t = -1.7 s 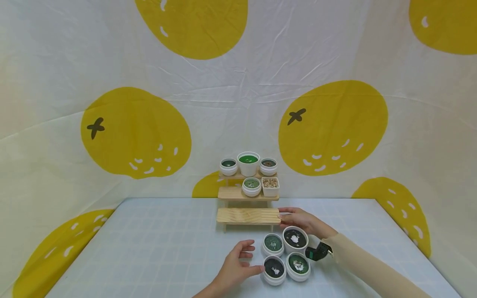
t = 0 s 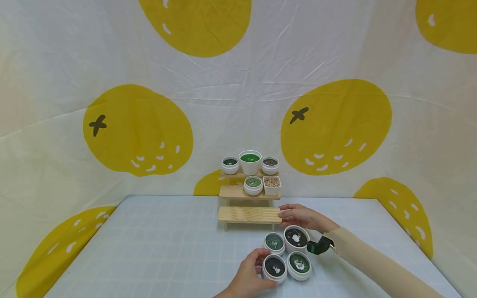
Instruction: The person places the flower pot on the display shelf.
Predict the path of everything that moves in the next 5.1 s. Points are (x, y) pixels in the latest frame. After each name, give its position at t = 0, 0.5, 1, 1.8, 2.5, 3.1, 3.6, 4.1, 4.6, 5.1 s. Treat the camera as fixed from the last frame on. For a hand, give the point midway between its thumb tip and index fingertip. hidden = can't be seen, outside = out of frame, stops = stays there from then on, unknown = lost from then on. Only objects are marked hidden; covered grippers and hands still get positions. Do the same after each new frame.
small round white pot with black filling: (275, 269) (275, 269) (275, 269) (269, 264) (257, 254) (249, 236) (246, 221) (239, 210) (234, 198) (232, 190)
left hand: (275, 271) (276, 272) (275, 273) (269, 270) (257, 257) (250, 239) (246, 223) (238, 211) (233, 199) (231, 191)

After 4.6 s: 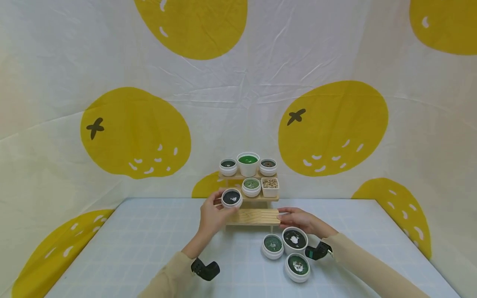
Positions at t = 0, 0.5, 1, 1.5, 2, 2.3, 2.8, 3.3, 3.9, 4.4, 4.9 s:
small round white pot with black filling: (232, 199) (231, 192) (229, 190) stops
left hand: (231, 201) (230, 193) (228, 190) (228, 189) (224, 190) (224, 191) (221, 195) (227, 206) (242, 225) (255, 239) (264, 246)

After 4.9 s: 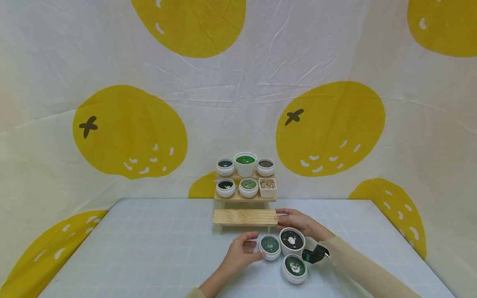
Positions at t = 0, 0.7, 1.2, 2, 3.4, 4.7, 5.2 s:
small round white pot with grey-green filling: (269, 247) (269, 246) (269, 246) (268, 246) (265, 218) (267, 211) (267, 211)
left hand: (261, 247) (268, 248) (271, 249) (271, 250) (266, 221) (265, 216) (265, 215)

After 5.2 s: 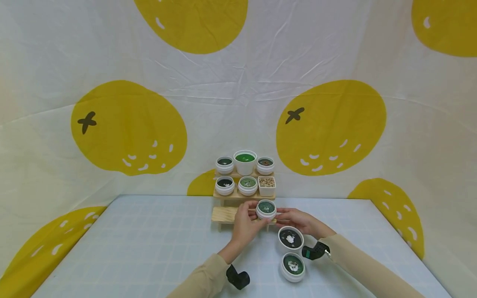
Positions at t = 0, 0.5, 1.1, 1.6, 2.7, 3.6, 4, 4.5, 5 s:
tall white pot with black filling: (291, 241) (291, 241) (291, 241) (291, 241) (290, 241) (289, 241) (285, 240) (279, 242) (266, 243)
left hand: (264, 214) (264, 213) (265, 223) (277, 239) (287, 241) (289, 241) (286, 241) (279, 243) (266, 244)

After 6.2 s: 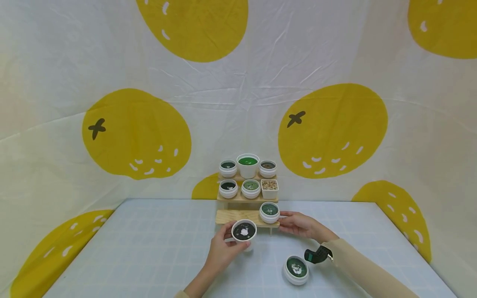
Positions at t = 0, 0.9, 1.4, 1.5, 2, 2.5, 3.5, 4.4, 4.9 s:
tall white pot with black filling: (244, 233) (249, 217) (248, 213) stops
left hand: (242, 234) (247, 216) (247, 212) (247, 211) (247, 212) (244, 214) (243, 223) (256, 241) (271, 251)

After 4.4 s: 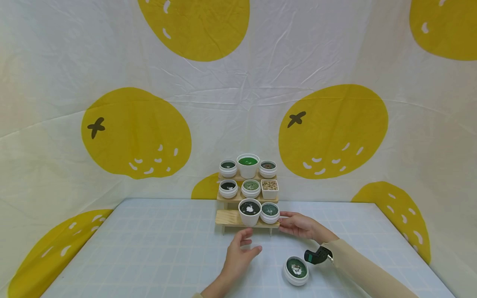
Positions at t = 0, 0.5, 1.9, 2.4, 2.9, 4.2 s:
left hand: (256, 242) (271, 252) (294, 269) (295, 272) stops

